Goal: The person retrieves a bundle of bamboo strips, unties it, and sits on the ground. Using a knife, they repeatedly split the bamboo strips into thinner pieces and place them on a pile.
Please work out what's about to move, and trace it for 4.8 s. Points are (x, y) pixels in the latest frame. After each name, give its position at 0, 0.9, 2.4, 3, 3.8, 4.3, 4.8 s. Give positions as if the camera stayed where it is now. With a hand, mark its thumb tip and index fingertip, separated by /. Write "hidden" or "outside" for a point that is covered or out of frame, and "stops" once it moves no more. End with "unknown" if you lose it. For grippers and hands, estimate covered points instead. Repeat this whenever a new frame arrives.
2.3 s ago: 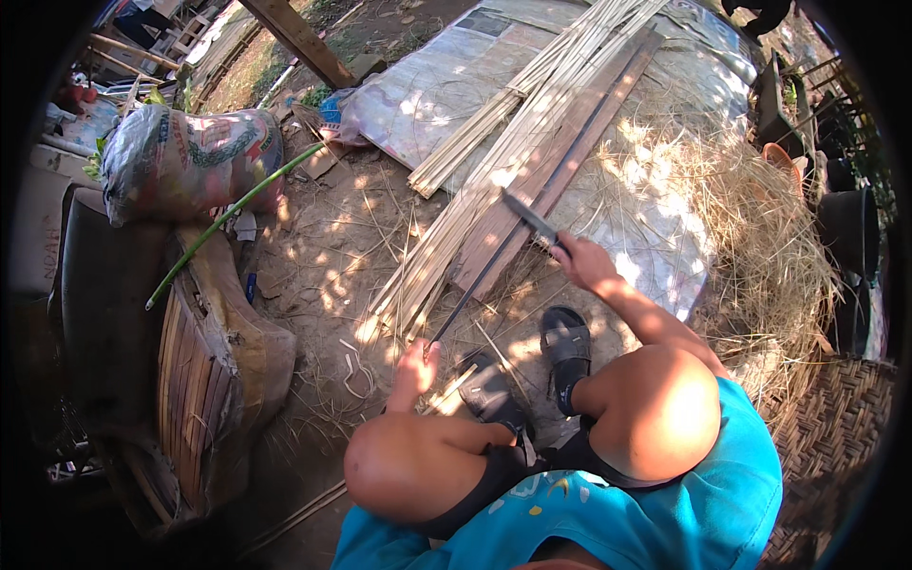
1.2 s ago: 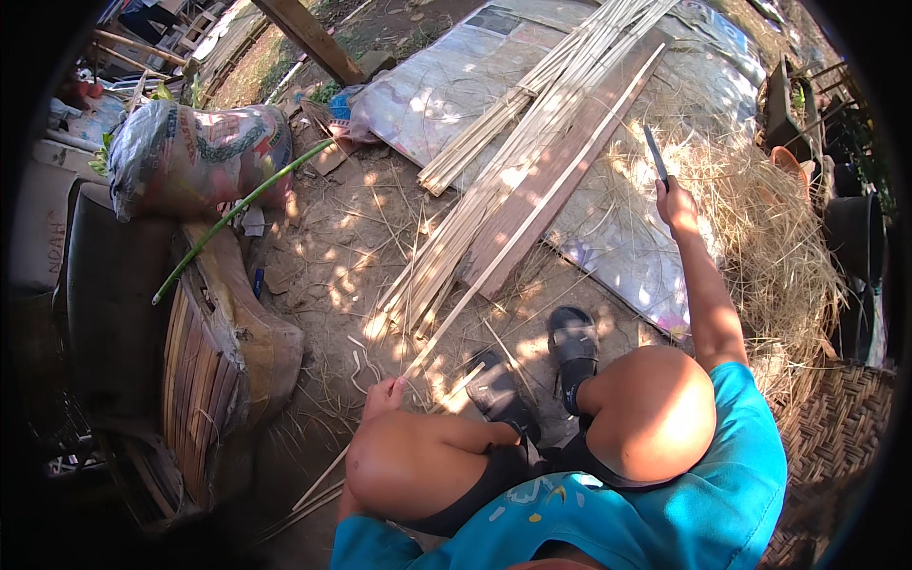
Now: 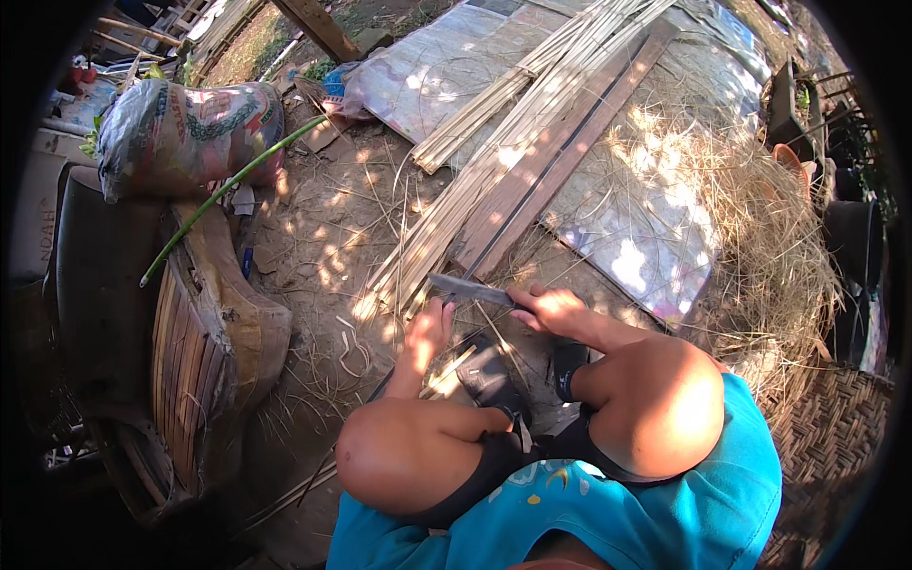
knife with wooden handle: (492, 295) (555, 205) (558, 195) (672, 157) (563, 204) (589, 186) (572, 202)
long thin bamboo strip: (475, 266) (464, 278) (451, 294) (437, 311) (438, 312) (419, 335) (431, 323)
left hand: (445, 315)/(436, 318) (424, 327)/(423, 341) (433, 321)/(430, 333) (434, 327)/(427, 331) (441, 308)/(440, 324) (426, 330)/(423, 340) (449, 300)/(443, 306)
right hand: (528, 289)/(527, 271) (562, 254)/(563, 237) (585, 218)/(590, 209) (648, 179)/(654, 179) (578, 233)/(581, 217) (598, 217)/(602, 204) (589, 220)/(593, 212)

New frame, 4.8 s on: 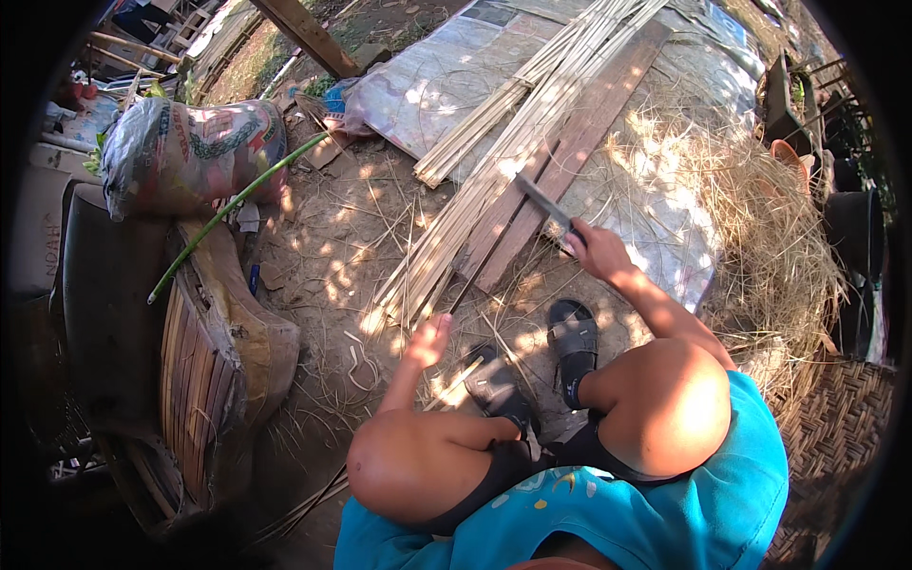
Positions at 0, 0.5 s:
knife with wooden handle: (556, 214) (508, 264)
long thin bamboo strip: (428, 345) (417, 362)
right hand: (574, 229)/(578, 221) (539, 282)/(539, 266)

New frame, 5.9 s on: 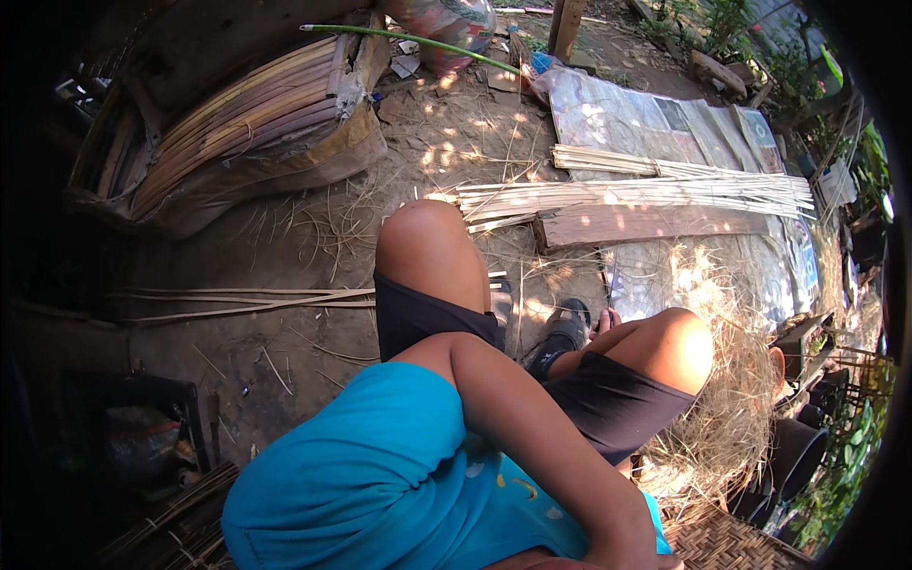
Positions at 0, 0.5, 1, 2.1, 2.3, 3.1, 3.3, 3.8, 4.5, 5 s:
knife with wooden handle: (606, 292) (610, 291) (618, 304) (607, 257) (613, 264) (597, 274) (593, 268) (640, 224) (537, 256) (503, 278)
long thin bamboo strip: hidden hidden hidden hidden hidden hidden (610, 186) (651, 140) (641, 231) (652, 234)
right hand: (576, 327)/(584, 324) (580, 329)/(588, 326) (609, 325)/(615, 322) (605, 280)/(608, 274) (607, 284)/(610, 281) (589, 298)/(594, 294) (587, 291)/(594, 285) (632, 233)/(618, 232) (563, 301)/(559, 288) (556, 306)/(555, 298)

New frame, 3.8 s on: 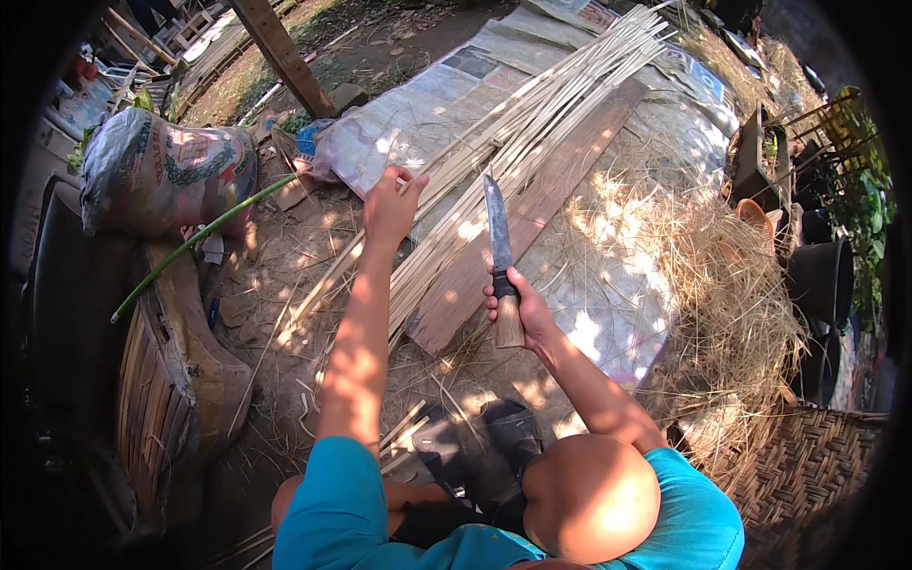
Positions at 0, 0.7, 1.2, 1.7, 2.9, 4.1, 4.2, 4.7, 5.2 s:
knife with wooden handle: (502, 256) (429, 377) (416, 425) (462, 319) (406, 412) (538, 257) (601, 232) (554, 254) (445, 371)
long thin bamboo strip: (439, 157) (516, 239) (528, 230) (527, 226) (523, 230) (510, 252) (513, 257) (504, 248) (490, 266)
left hand: (427, 177)/(407, 181) (501, 250)/(498, 256) (531, 235)/(524, 241) (523, 233)/(517, 232) (513, 241)/(503, 244) (407, 379)/(406, 384) (404, 377)/(402, 382) (396, 377)/(394, 393) (400, 382)/(394, 387)
right hand: (500, 278)/(486, 284) (484, 403)/(473, 387) (481, 412)/(476, 400) (485, 390)/(491, 396) (457, 404)/(449, 386) (538, 301)/(546, 292) (581, 265)/(590, 263) (559, 275)/(564, 269) (486, 353)/(485, 334)

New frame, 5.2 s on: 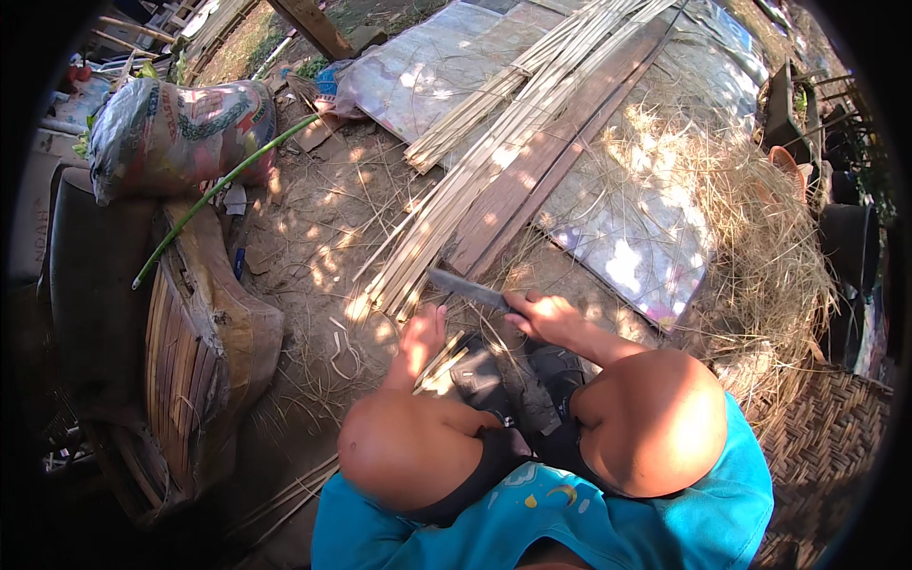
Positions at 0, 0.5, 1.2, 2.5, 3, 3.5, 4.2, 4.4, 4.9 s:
knife with wooden handle: (489, 296) (492, 288) (517, 254) (551, 195) (616, 155) (613, 153) (572, 184) (498, 280) (478, 298)
long thin bamboo strip: (534, 190) (500, 228) (504, 223) (494, 229) (466, 261) (476, 244) (463, 273) (468, 260) (456, 271)
left hand: (440, 310)/(435, 317) (391, 347)/(394, 373) (412, 323)/(414, 339) (419, 316)/(418, 329) (395, 351)/(389, 363) (410, 336)/(406, 347) (411, 334)/(410, 351) (420, 314)/(419, 330) (428, 318)/(421, 316)
right hand: (532, 278)/(531, 259) (548, 255)/(549, 236) (585, 203)/(587, 193) (559, 235)/(562, 222) (621, 179)/(628, 177) (616, 184)/(623, 184) (584, 210)/(588, 196) (551, 245)/(554, 231) (522, 291)/(519, 273)

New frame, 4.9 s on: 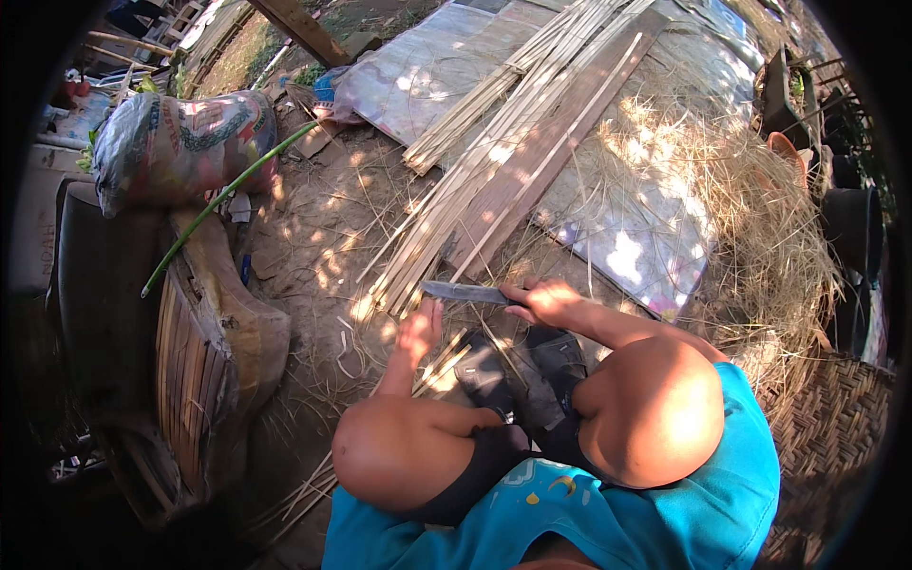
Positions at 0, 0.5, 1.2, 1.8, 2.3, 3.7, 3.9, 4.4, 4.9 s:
knife with wooden handle: (483, 294) (496, 270) (557, 191) (479, 283) (565, 187) (602, 172) (506, 261) (548, 207) (525, 234)
long thin bamboo strip: (462, 268) (455, 276) (450, 290) (432, 300) (428, 320) (429, 330) (427, 337) (413, 334) (424, 330)
left hand: (435, 315)/(428, 313) (436, 311)/(432, 314) (429, 322)/(422, 328) (423, 313)/(425, 337) (424, 320)/(424, 339) (450, 300)/(447, 313) (447, 300)/(446, 315) (436, 311)/(427, 314) (455, 293)/(450, 308)
right hand: (526, 286)/(524, 268) (542, 258)/(544, 243) (573, 221)/(577, 211) (523, 272)/(524, 254) (573, 216)/(578, 204) (610, 202)/(616, 199) (543, 260)/(545, 243) (561, 228)/(567, 212) (565, 246)/(568, 231)

